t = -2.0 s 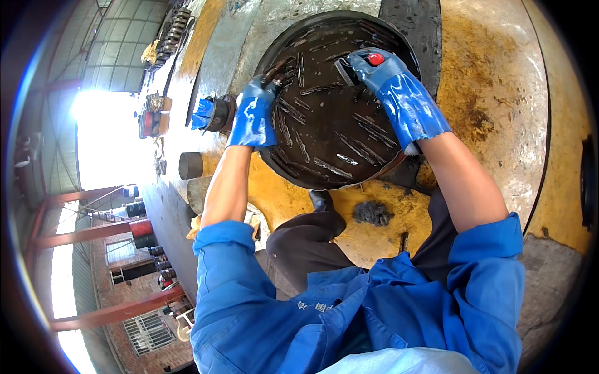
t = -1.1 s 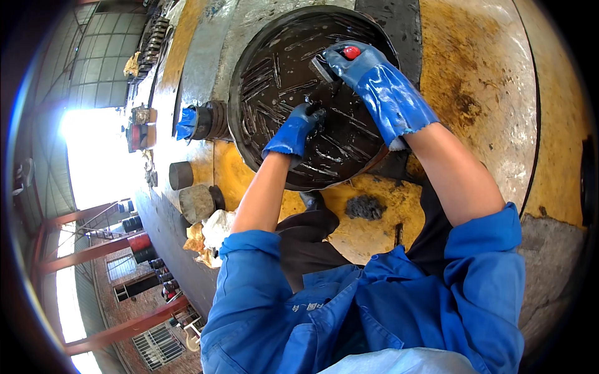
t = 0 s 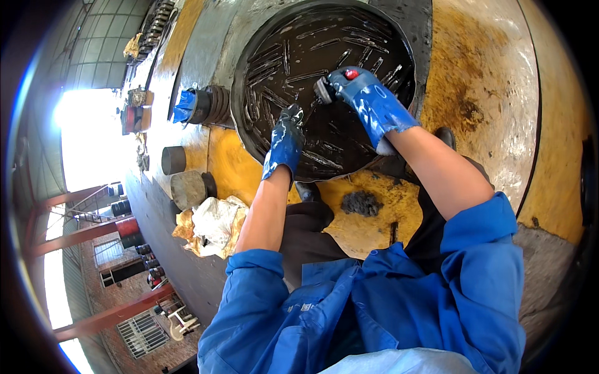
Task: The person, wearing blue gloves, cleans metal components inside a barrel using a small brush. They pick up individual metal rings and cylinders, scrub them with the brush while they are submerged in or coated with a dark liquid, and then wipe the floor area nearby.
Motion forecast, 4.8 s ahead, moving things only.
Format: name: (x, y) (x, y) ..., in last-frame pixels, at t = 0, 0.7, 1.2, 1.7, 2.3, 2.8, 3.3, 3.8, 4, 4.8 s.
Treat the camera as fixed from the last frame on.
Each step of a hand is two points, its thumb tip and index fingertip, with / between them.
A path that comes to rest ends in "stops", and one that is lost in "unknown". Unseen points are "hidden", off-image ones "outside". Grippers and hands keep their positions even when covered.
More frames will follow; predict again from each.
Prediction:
paintbrush with red-tipped black handle: (330, 87) (329, 85) (317, 110) (348, 75) (320, 71) (298, 87) (290, 133) (317, 105) stops
square metal flange with ring collar: (304, 111) (308, 113) (309, 112) (335, 98) (311, 98) (292, 110) (289, 107) (296, 107) (298, 111) (302, 114)
left hand: (295, 121)/(295, 107) (278, 116)/(290, 108) (291, 107)/(302, 102) (330, 105)/(320, 100) (301, 102)/(301, 101) (267, 103)/(279, 109) (262, 106)/(276, 112) (274, 101)/(278, 105) (274, 102)/(277, 106) (279, 106)/(287, 110)
right hand: (328, 77)/(329, 84) (334, 81)/(333, 79) (325, 105)/(322, 100) (354, 62)/(353, 64) (333, 56)/(331, 61) (308, 79)/(308, 81) (297, 134)/(294, 129) (322, 96)/(322, 96) (325, 94)/(322, 100) (324, 90)/(319, 95)

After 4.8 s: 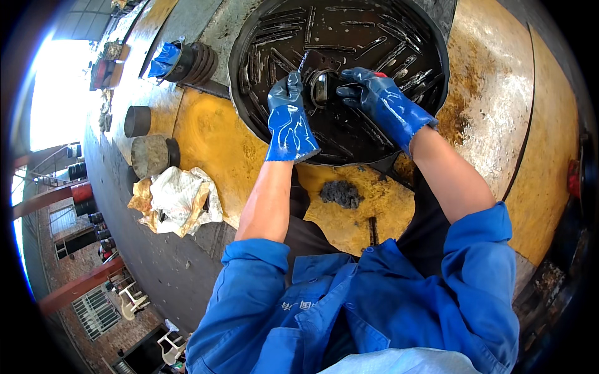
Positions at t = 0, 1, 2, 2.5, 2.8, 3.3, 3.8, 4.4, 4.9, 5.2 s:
paintbrush with red-tipped black handle: (341, 85) (343, 72) (344, 74) (339, 81) (342, 82) (361, 58) (341, 85) (347, 41) (319, 47) (361, 37)
square metal flange with ring collar: (321, 88) (316, 86) (314, 78) (317, 77) (317, 83) (309, 68) (303, 69) (305, 72) (319, 79) (320, 71)
left hand: (299, 72)/(303, 79) (297, 71)/(305, 84) (276, 67)/(289, 83) (275, 78)/(289, 89) (271, 75)/(285, 85) (272, 74)/(286, 81) (279, 68)/(292, 72) (279, 74)/(292, 75) (279, 79)/(292, 76) (276, 82)/(290, 78)
right hand: (353, 70)/(344, 73) (353, 71)/(348, 67) (354, 73)/(348, 68) (352, 67)/(345, 67) (353, 74)/(348, 68) (379, 50)/(373, 49) (354, 77)/(349, 77) (369, 37)/(363, 34) (348, 33)/(338, 34) (388, 26)/(376, 25)

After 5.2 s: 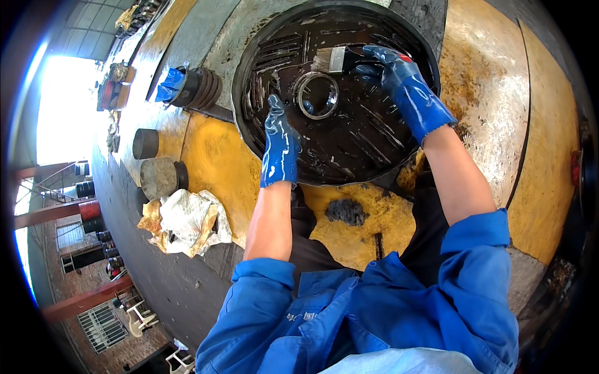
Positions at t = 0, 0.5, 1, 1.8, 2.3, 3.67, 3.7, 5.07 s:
paintbrush with red-tipped black handle: (351, 59) (356, 78) (322, 107) (350, 110) (341, 99) (347, 100) (345, 102) (364, 65)
square metal flange with ring collar: (315, 95) (309, 87) (315, 92) (316, 95) (318, 100) (327, 100) (326, 102) (291, 89)
left hand: (275, 108)/(288, 103) (288, 105)/(305, 98) (273, 101)/(303, 91) (284, 93)/(304, 88) (304, 100)/(310, 100) (320, 97)/(323, 100) (318, 96)/(321, 100) (287, 103)/(294, 108)
right hand: (375, 45)/(364, 46) (368, 69)/(362, 70) (331, 108)/(328, 101) (360, 118)/(353, 112) (354, 94)/(347, 88) (359, 90)/(351, 88) (356, 91)/(348, 90) (379, 59)/(373, 55)

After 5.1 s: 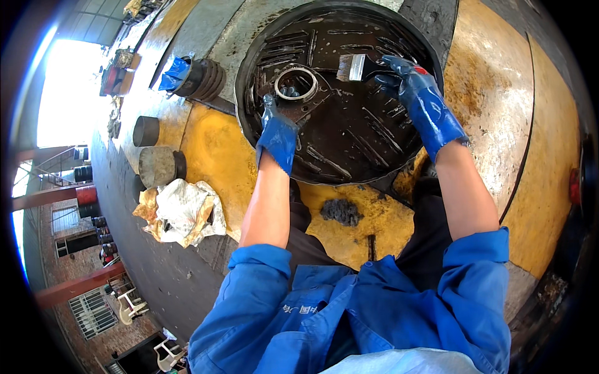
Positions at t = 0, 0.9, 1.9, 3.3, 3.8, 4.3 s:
paintbrush with red-tipped black handle: (370, 68) (357, 91) (350, 101) (331, 80) (332, 94) (333, 121)
square metal flange with ring collar: (296, 87) (303, 90) (299, 87) (314, 102) (312, 108) (317, 105)
left hand: (290, 101)/(297, 105) (307, 101)/(283, 84) (281, 92)/(287, 87) (285, 101)/(295, 103) (295, 102)/(304, 100) (302, 97)/(306, 96)
right hand: (385, 63)/(379, 59) (366, 80)/(364, 83) (351, 100)/(350, 98) (340, 84)/(337, 78) (346, 85)/(339, 84) (344, 120)/(339, 116)

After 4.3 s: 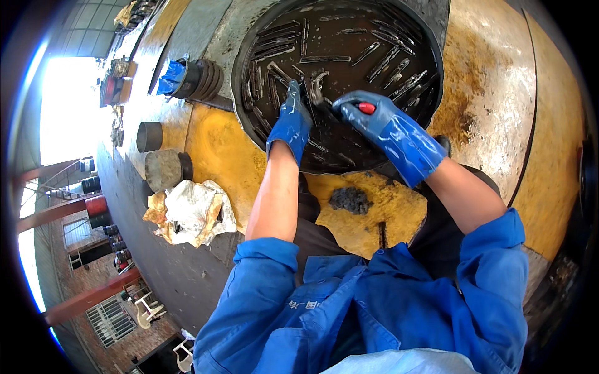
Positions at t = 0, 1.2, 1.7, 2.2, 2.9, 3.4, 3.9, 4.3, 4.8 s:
paintbrush with red-tipped black handle: (332, 108) (353, 82) (338, 92) (336, 84) (329, 63) (328, 71) (335, 88) (349, 89) (337, 90)
square metal flange with ring collar: (315, 93) (318, 94) (319, 85) (318, 89) (314, 81) (307, 79) (312, 80) stops
left hand: (300, 87)/(304, 85) (313, 84)/(313, 81) (295, 83)/(303, 83) (297, 77)/(305, 78) (295, 83)/(304, 85) (287, 84)/(297, 85) (286, 83)/(292, 82) (294, 83)/(297, 81) (301, 83)/(302, 80)
right hand: (344, 107)/(338, 103) (361, 77)/(357, 74) (347, 81)/(342, 79) (348, 109)/(328, 97) (336, 62)/(334, 57) (342, 58)/(336, 59) (344, 76)/(339, 75) (352, 88)/(350, 82) (346, 89)/(341, 82)

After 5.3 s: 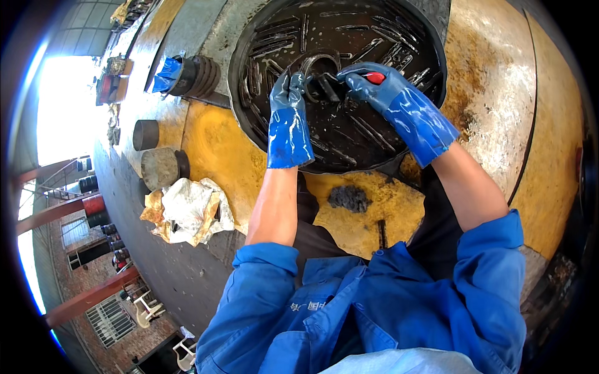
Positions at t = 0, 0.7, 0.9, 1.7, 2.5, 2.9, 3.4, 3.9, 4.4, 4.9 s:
paintbrush with red-tipped black handle: (338, 85) (343, 80) (330, 82) (339, 63) (337, 93) (333, 96) (341, 85) (342, 84) (339, 95) (337, 100)
square metal flange with ring collar: (319, 78) (322, 80) (320, 79) (319, 75) (326, 80) (327, 77) (332, 79) (336, 79) (334, 85) (334, 87)
left hand: (299, 80)/(299, 77) (306, 78)/(304, 74) (300, 76)/(304, 74) (301, 80)/(302, 75) (302, 76)/(306, 71) (307, 74)/(309, 68) (317, 72)/(317, 66) (331, 79)/(331, 73) (327, 79)/(328, 74) (321, 81)/(322, 77)
right hand: (350, 81)/(345, 75) (356, 98)/(338, 87) (353, 111)/(330, 101) (359, 57)/(350, 54) (350, 98)/(339, 93) (347, 107)/(338, 98) (357, 95)/(348, 86) (356, 96)/(349, 85) (351, 102)/(342, 92) (358, 107)/(341, 100)

